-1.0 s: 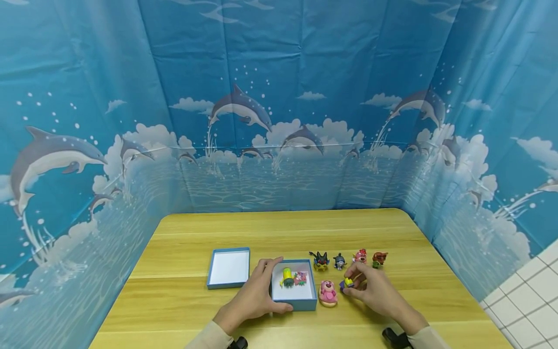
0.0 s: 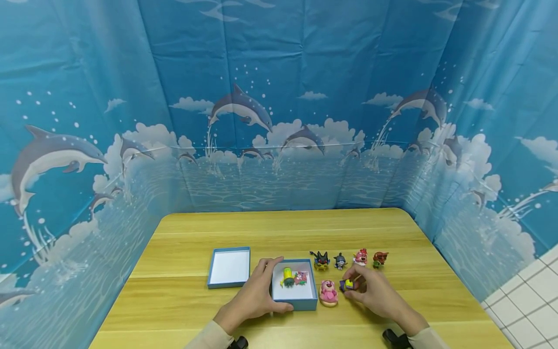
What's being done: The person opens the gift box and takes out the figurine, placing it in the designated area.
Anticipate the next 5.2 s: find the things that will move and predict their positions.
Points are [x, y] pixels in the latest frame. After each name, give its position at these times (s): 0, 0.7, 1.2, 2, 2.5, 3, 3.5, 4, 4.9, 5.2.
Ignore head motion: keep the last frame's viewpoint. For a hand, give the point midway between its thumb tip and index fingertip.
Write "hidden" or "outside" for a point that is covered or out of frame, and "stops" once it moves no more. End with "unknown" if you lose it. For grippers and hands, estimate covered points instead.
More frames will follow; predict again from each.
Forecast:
right hand: [353, 289] [353, 289] [352, 287] [350, 281] [341, 274] [326, 273] [305, 275] [294, 278] [293, 283] [293, 288]

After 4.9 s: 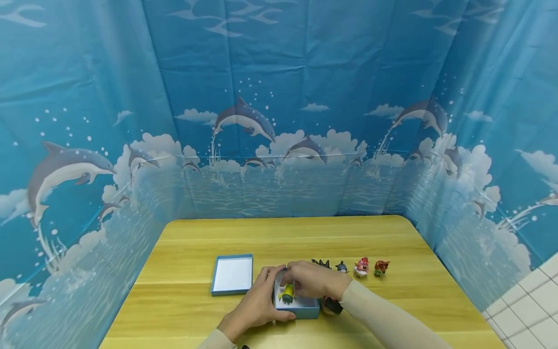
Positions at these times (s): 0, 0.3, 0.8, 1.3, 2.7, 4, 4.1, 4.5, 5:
tall yellow minion figurine: [289, 293] [288, 294] [288, 294] [290, 294] [291, 289] [292, 282] [293, 281] [295, 280] [297, 276]
right hand: [296, 290] [295, 296] [296, 296] [297, 297] [299, 289] [300, 283] [301, 282] [302, 281] [304, 278]

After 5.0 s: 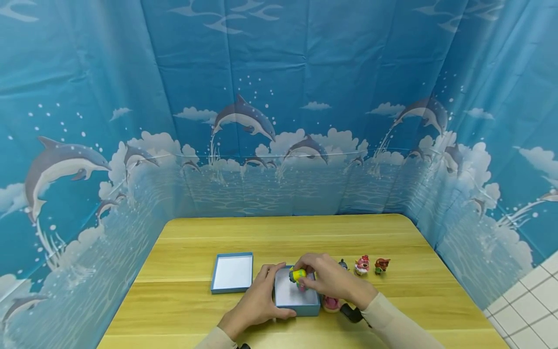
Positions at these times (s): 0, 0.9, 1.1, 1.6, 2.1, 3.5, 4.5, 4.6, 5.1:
tall yellow minion figurine: [297, 275] [309, 269] [312, 269] [320, 269] [326, 269] [350, 270] [361, 276] [362, 277] [366, 280]
right hand: [304, 276] [315, 271] [318, 271] [327, 271] [336, 269] [358, 270] [366, 276] [367, 277] [371, 279]

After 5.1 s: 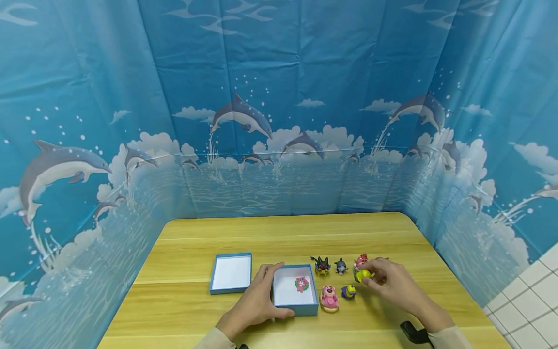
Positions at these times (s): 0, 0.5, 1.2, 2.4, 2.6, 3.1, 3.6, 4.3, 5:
right hand: [367, 276] [371, 280] [372, 285] [370, 283] [369, 283] [373, 280] [361, 274] [326, 274] [306, 283]

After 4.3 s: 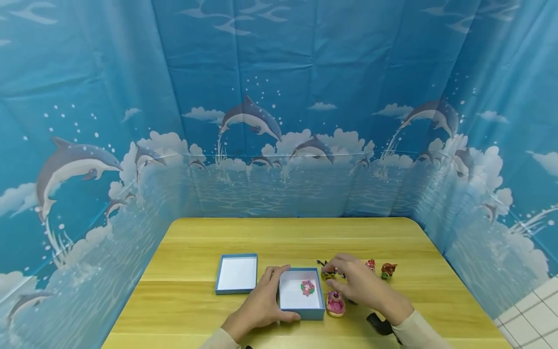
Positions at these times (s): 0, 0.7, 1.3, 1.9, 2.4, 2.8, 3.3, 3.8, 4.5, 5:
small pink bear figurine with green trim: [308, 287] [307, 287] [299, 289] [295, 288] [296, 290] [301, 282] [319, 279] [348, 275] [393, 282] [394, 291]
right hand: [332, 279] [312, 287] [308, 292] [300, 297] [303, 301] [306, 290] [322, 279] [348, 278] [394, 284] [396, 293]

